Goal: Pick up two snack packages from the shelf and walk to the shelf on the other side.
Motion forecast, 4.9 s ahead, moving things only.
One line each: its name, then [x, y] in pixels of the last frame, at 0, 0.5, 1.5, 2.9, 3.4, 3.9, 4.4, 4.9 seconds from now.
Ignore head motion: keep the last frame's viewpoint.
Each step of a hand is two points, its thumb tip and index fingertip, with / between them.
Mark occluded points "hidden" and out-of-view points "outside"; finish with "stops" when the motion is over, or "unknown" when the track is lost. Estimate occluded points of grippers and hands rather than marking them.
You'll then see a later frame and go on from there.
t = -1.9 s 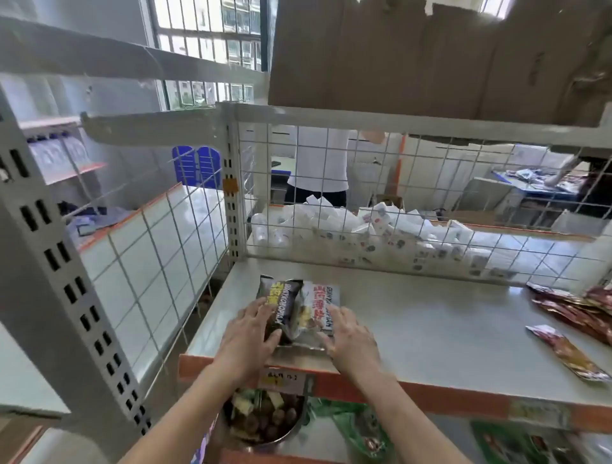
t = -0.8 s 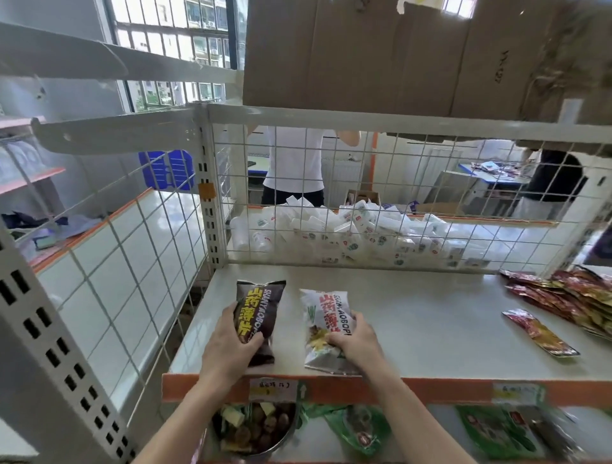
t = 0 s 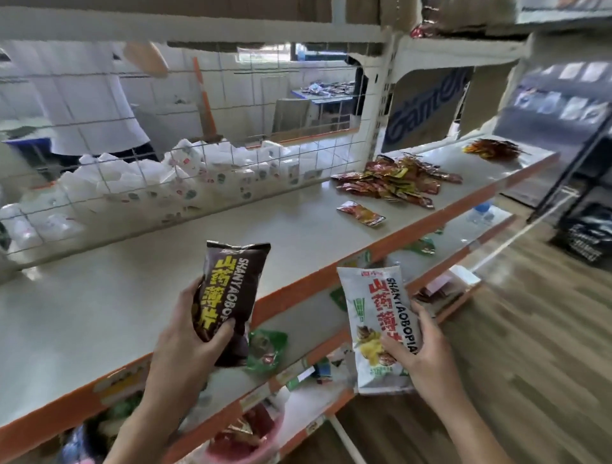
dark brown chip bag: [228, 298] [366, 243] outside outside outside outside outside outside
white chip bag: [381, 327] [492, 317] outside outside hidden hidden hidden hidden
left hand: [234, 323]/[210, 277] [363, 262]/[356, 220] outside outside outside outside outside outside
right hand: [375, 336]/[393, 301] [485, 318]/[516, 299] outside unknown

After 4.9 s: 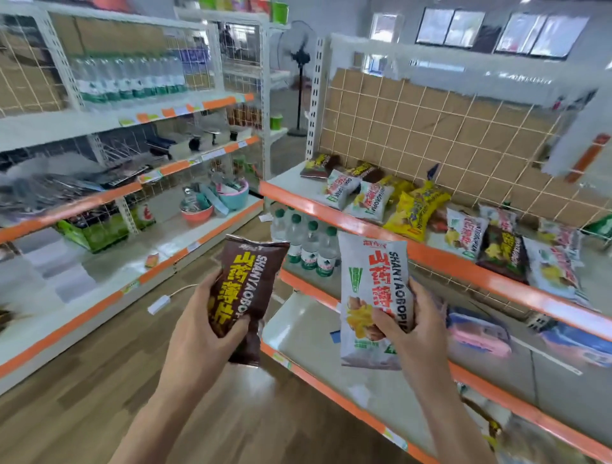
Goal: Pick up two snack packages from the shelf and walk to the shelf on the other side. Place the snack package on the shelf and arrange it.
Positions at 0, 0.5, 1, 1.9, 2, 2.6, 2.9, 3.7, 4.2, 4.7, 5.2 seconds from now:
dark brown chip bag: [246, 297] [268, 218] [299, 174] [309, 186] [310, 187] [319, 178] stops
white chip bag: [375, 300] [349, 218] [358, 175] [366, 180] [373, 186] [447, 206] [498, 213] [514, 216] [513, 217] [501, 212] [505, 212]
small orange Konchew packet: hidden hidden [457, 215] [457, 215] [457, 215] [457, 215] [457, 215] [463, 214] [465, 203] [424, 191] [419, 192]
left hand: [246, 317]/[223, 267] [267, 225]/[256, 194] [301, 175]/[295, 155] [314, 186]/[306, 165] [315, 184]/[306, 169] [371, 177]/[368, 175] [414, 192]/[415, 184] [464, 216]/[463, 210] [468, 208]/[469, 196] [432, 187]/[429, 168] [449, 210]/[467, 209]
right hand: [370, 310]/[393, 278] [344, 222]/[364, 205] [356, 180]/[371, 165] [360, 178]/[386, 176] [368, 186]/[394, 180] [445, 207]/[473, 197] [494, 212]/[525, 205] [509, 213]/[537, 209] [508, 215]/[540, 210] [499, 211]/[526, 203] [500, 210]/[529, 203]

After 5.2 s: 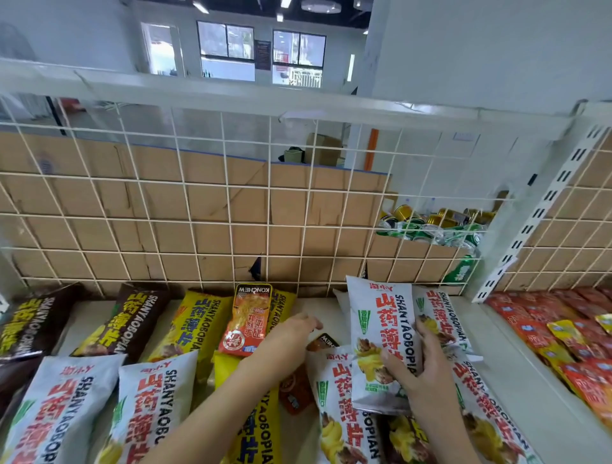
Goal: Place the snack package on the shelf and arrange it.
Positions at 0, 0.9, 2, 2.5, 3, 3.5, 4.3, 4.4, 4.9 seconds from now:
white chip bag: [383, 344] [389, 342] [323, 307] [314, 317] [313, 319] [310, 319] [321, 321] stops
small orange Konchew packet: [302, 380] [303, 370] [256, 324] stops
dark brown chip bag with green mark: [409, 440] [409, 440] [409, 440] [409, 440] [409, 440] [409, 440] [409, 440] [409, 440] [418, 417]
left hand: [302, 337]/[323, 318] [318, 325]/[320, 318] [247, 290]/[239, 273] [244, 305]/[239, 282] [238, 308]/[236, 286] [240, 322]/[239, 298] [261, 377]/[262, 345] [264, 386]/[264, 354] [271, 451]/[269, 411]
right hand: [377, 348]/[404, 312] [386, 345]/[413, 312] [319, 308]/[341, 282] [315, 313]/[331, 280] [304, 314]/[327, 290] [302, 321]/[322, 288] [392, 401]/[404, 358] [383, 410]/[402, 360] [391, 419]/[404, 359]

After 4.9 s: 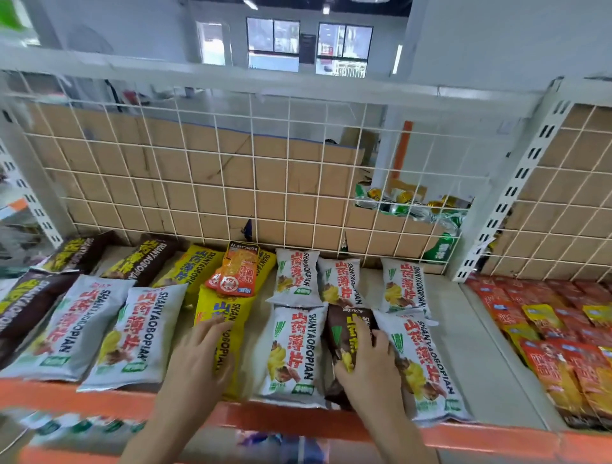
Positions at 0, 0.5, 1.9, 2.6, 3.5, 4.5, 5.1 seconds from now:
dark brown chip bag with green mark: [351, 350] [355, 354] [147, 306] [61, 302] [80, 327] stops
white chip bag: [72, 327] [72, 327] [99, 322] outside outside [278, 381] [359, 347]
left hand: [230, 359]/[233, 330] [208, 361]/[210, 332] [92, 326]/[83, 276] outside outside [284, 392]/[278, 324] [372, 346]/[356, 302]
right hand: [334, 354]/[356, 310] [343, 353]/[365, 314] [141, 311]/[163, 267] [46, 300]/[79, 262] [51, 320]/[91, 284] outside/[424, 412] [446, 408]/[457, 378]

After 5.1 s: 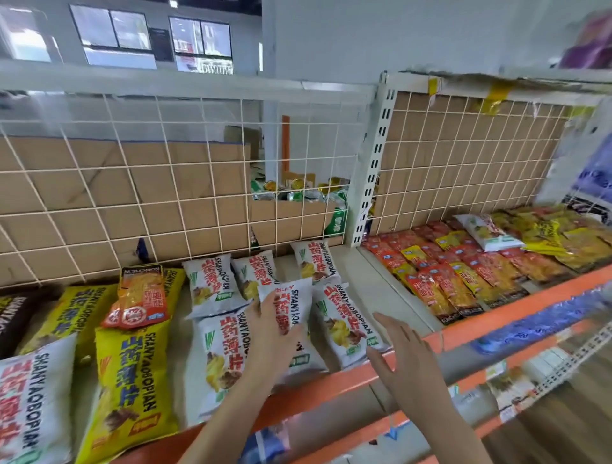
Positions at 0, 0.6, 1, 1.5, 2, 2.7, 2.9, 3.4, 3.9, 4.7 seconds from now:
white chip bag: [33, 407] [33, 407] [33, 407] [28, 405] [12, 398] [232, 315] [300, 295] [371, 268] [350, 261] [343, 260]
left hand: [301, 321]/[277, 289] [325, 328]/[291, 291] [193, 355]/[175, 322] [63, 394]/[23, 370] [41, 398]/outside [240, 313]/[223, 257] [310, 297]/[287, 248] [360, 276]/[351, 244] [366, 281]/[332, 259] [361, 284]/[335, 264]
right hand: [367, 345]/[370, 320] [347, 327]/[345, 293] [300, 338]/[294, 300] [197, 349]/[199, 311] [194, 352]/[199, 311] [270, 316]/[271, 290] [306, 284]/[300, 278] [365, 251]/[379, 252] [343, 248]/[351, 245] [332, 248]/[342, 251]

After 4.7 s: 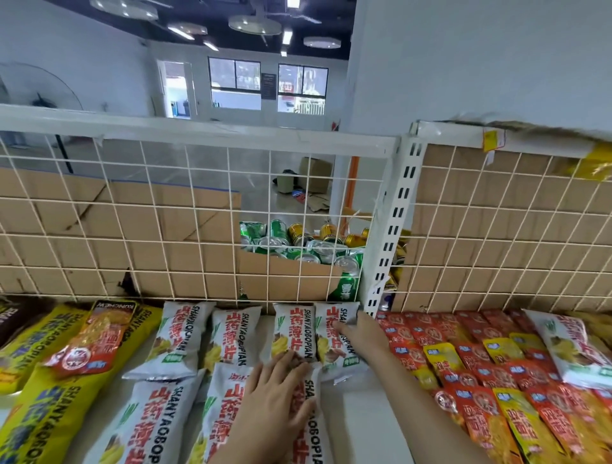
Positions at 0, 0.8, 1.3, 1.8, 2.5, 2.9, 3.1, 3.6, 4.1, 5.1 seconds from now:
white chip bag: [574, 348] [574, 348] [574, 348] [574, 348] [574, 348] [574, 348] [574, 348] [584, 349] [593, 351] [421, 402]
yellow chip bag: outside outside outside outside outside outside outside outside outside [511, 378]
left hand: [324, 398]/[315, 350] [274, 393]/[275, 345] [332, 441]/[335, 386] outside/[486, 457] [561, 441]/[537, 390] [550, 367]/[526, 332] [559, 356]/[529, 325] outside/[548, 314] [601, 354]/[567, 308] [426, 405]/[398, 358]
right hand: [331, 320]/[346, 325] [422, 441]/[425, 399] outside outside outside outside outside outside outside [524, 362]/[508, 317]

